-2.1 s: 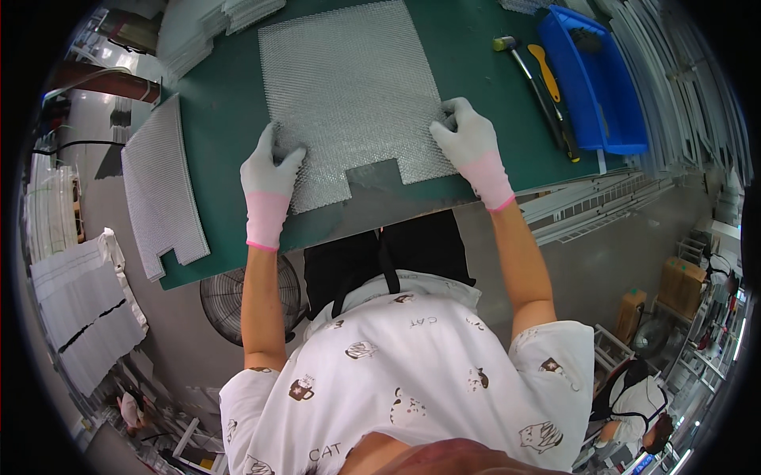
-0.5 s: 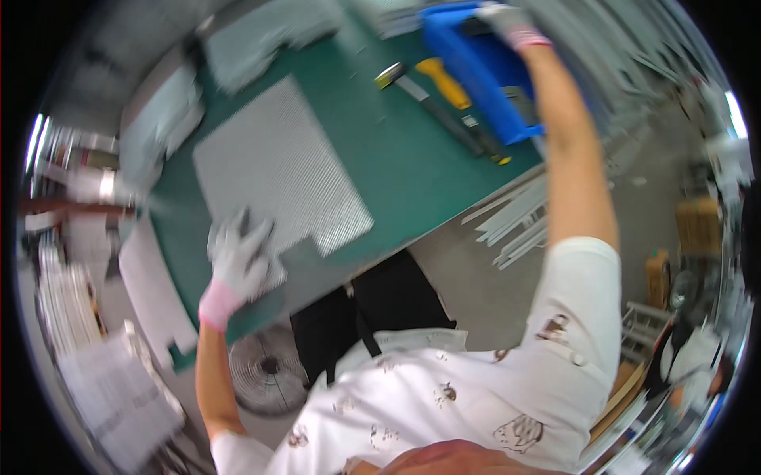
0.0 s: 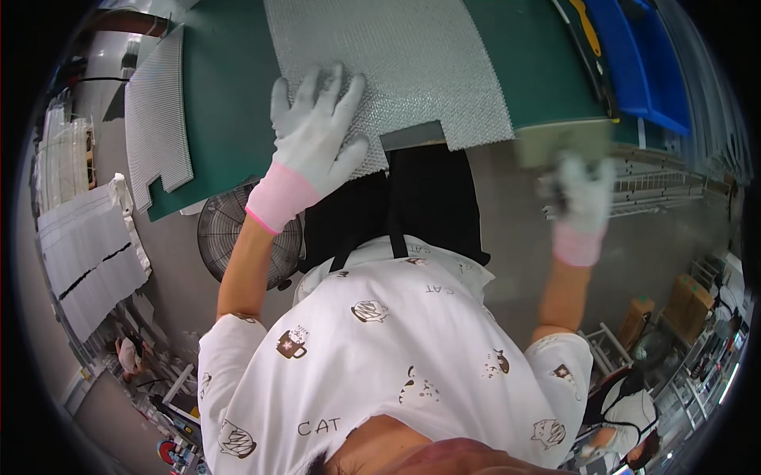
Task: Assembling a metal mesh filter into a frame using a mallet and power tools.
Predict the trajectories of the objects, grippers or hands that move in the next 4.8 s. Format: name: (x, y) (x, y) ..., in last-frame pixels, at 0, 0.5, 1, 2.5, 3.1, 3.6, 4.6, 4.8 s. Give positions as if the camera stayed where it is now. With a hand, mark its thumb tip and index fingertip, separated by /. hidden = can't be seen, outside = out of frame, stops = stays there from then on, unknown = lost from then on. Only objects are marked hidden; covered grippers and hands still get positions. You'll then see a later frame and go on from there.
notched silver metal mesh sheet: (380, 59) (383, 74) (389, 79) (387, 67) (390, 67) (390, 66) (393, 105) (394, 104)
olive plastic latch handle: (564, 142) (435, 178) (427, 170) (417, 178) (418, 171) (412, 178) (426, 186) (427, 184)
left hand: (355, 144)/(364, 85) (379, 176)/(388, 177) (377, 171)/(380, 164) (444, 145)/(443, 127) (440, 141)/(445, 127) (439, 144)/(443, 126) (420, 119)/(433, 80) (421, 118)/(433, 79)
right hand: (561, 157)/(563, 141) (438, 179)/(434, 178) (428, 172)/(424, 173) (419, 183)/(415, 181) (420, 175)/(414, 171) (409, 175)/(404, 176) (434, 187)/(420, 189) (428, 185)/(418, 193)

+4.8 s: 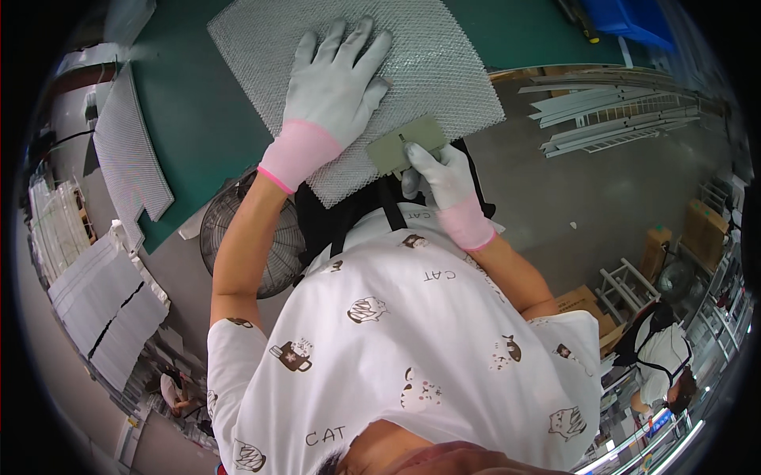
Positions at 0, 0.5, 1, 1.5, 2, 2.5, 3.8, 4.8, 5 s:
notched silver metal mesh sheet: (352, 74) (357, 72) (355, 66) (360, 63) (362, 21) (361, 61) (338, 3) (354, 44) (275, 41)
olive plastic latch handle: (405, 145) (403, 144) (402, 142) (403, 144) (389, 106) (400, 137) (372, 62) (396, 137) (394, 147)
left hand: (382, 80)/(383, 37) (375, 119)/(379, 36) (374, 125)/(378, 36) (368, 120)/(379, 36) (340, 80)/(361, 34) (359, 112)/(379, 66) (348, 81)/(342, 34) (345, 143)/(335, 99) (239, 156)/(253, 95)
right hand: (407, 145)/(399, 156) (406, 141)/(396, 150) (401, 141)/(391, 141) (403, 164)/(392, 157) (390, 120)/(373, 124) (400, 134)/(386, 134) (497, 114)/(492, 116) (382, 123)/(377, 119) (349, 167)/(349, 149)

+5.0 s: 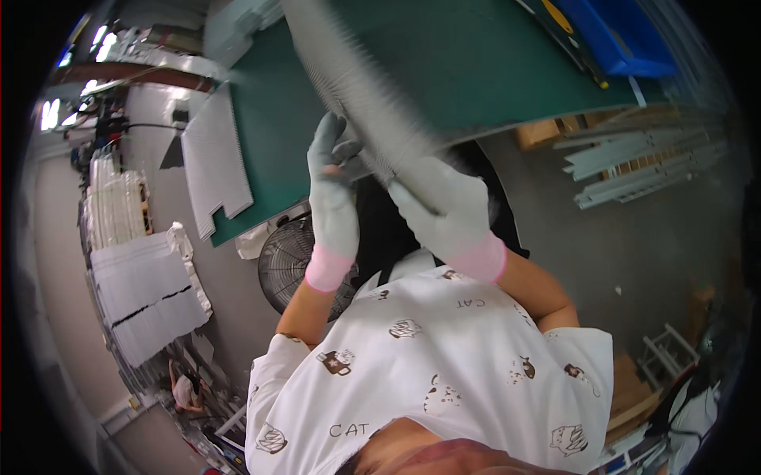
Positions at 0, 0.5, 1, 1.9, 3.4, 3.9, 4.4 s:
notched silver metal mesh sheet: (354, 89) (310, 174) (442, 28) (409, 64) (379, 37) stops
olive plastic latch handle: (434, 179) (415, 196) (426, 154) (431, 131) (392, 88) stops
bendable aluminium frame strip: hidden hidden hidden hidden (383, 161) (407, 269) (438, 274)
left hand: (320, 164)/(334, 128) (293, 166)/(309, 133) (342, 81)/(311, 49) (359, 106)/(338, 87) (167, 251)/(160, 232) (210, 114)/(237, 99) (319, 114)/(324, 106)
right hand: (398, 186)/(399, 173) (427, 186)/(433, 167) (425, 134)/(426, 120) (499, 87)/(500, 75) (644, 134)/(630, 115) outside (461, 73)/(480, 68)

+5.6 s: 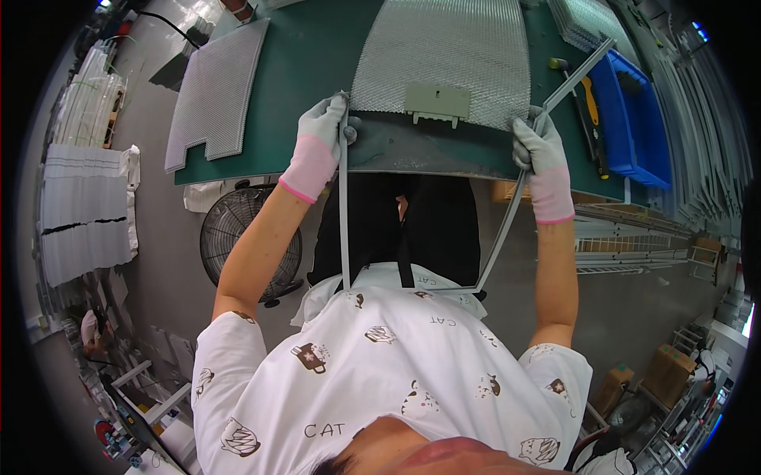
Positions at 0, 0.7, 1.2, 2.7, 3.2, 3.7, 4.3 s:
notched silver metal mesh sheet: (446, 50) (446, 50) (446, 50) (426, 56) (421, 58) (423, 59) outside
olive plastic latch handle: (438, 101) (438, 101) (438, 101) (427, 106) (428, 115) (425, 124) outside
bendable aluminium frame strip: (414, 291) (414, 290) (415, 291) (425, 298) (422, 297) (423, 295) (458, 113)
left hand: (340, 93)/(348, 97) (340, 95)/(346, 96) (333, 93)/(342, 99) (351, 99)/(355, 102) (344, 94)/(355, 97) (355, 94)/(361, 95) outside
right hand: (513, 118)/(519, 110) (514, 120)/(520, 112) (514, 120)/(517, 113) (501, 109)/(493, 106) (495, 118)/(487, 99) (492, 110)/(485, 98) outside

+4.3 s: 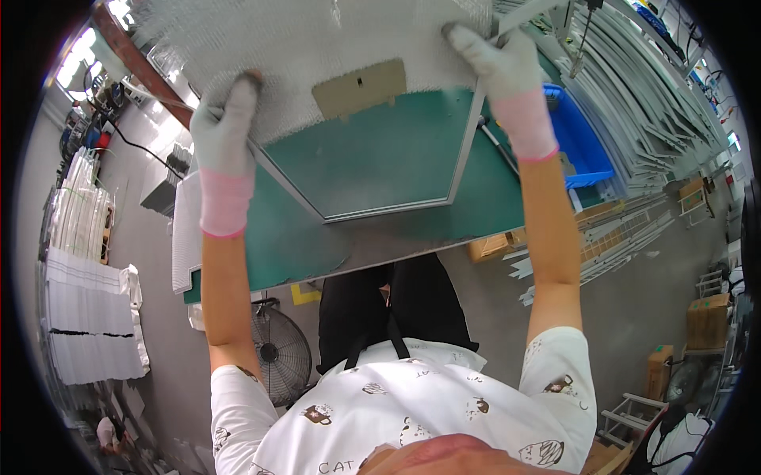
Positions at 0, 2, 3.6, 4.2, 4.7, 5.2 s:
notched silver metal mesh sheet: (339, 30) (366, 135) (376, 151) (384, 154) (375, 153) (371, 144)
olive plastic latch handle: (359, 88) (368, 184) (383, 202) (386, 203) (381, 199) (369, 197)
bendable aluminium frame strip: (388, 210) (369, 197) (385, 209) (388, 210) (382, 208) (370, 204)
left hand: (245, 86)/(244, 75) (221, 113)/(223, 98) (334, 217)/(329, 200) (336, 215)/(333, 200) (336, 217)/(331, 202) (252, 115)/(248, 98)
right hand: (452, 33)/(459, 24) (479, 57)/(477, 48) (435, 202)/(438, 196) (437, 203)/(440, 197) (464, 99)/(474, 79) (473, 59)/(474, 38)

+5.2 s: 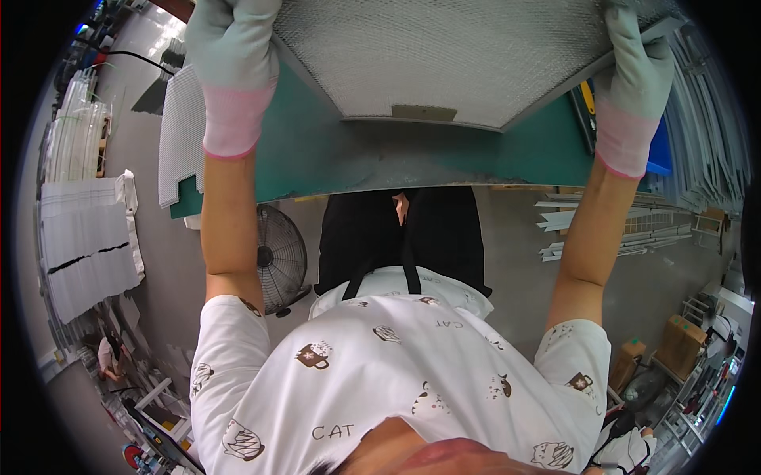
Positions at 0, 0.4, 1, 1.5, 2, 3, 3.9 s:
notched silver metal mesh sheet: (434, 42) (426, 44) (428, 56) (415, 243) (412, 234) (405, 235) (441, 58)
olive plastic latch handle: (423, 113) (422, 119) (426, 120) (427, 129) (421, 125) (419, 125) (429, 123)
left hand: outside (354, 122)/(352, 107) (350, 130)/(356, 115) (359, 147)/(390, 128) (358, 142)/(385, 129) (353, 146)/(389, 130) (364, 132)/(378, 121)
right hand: outside (623, 99)/(631, 92) (628, 115)/(642, 103) (529, 312)/(546, 302) (535, 298)/(556, 291) (558, 303)/(569, 283) (638, 75)/(634, 62)

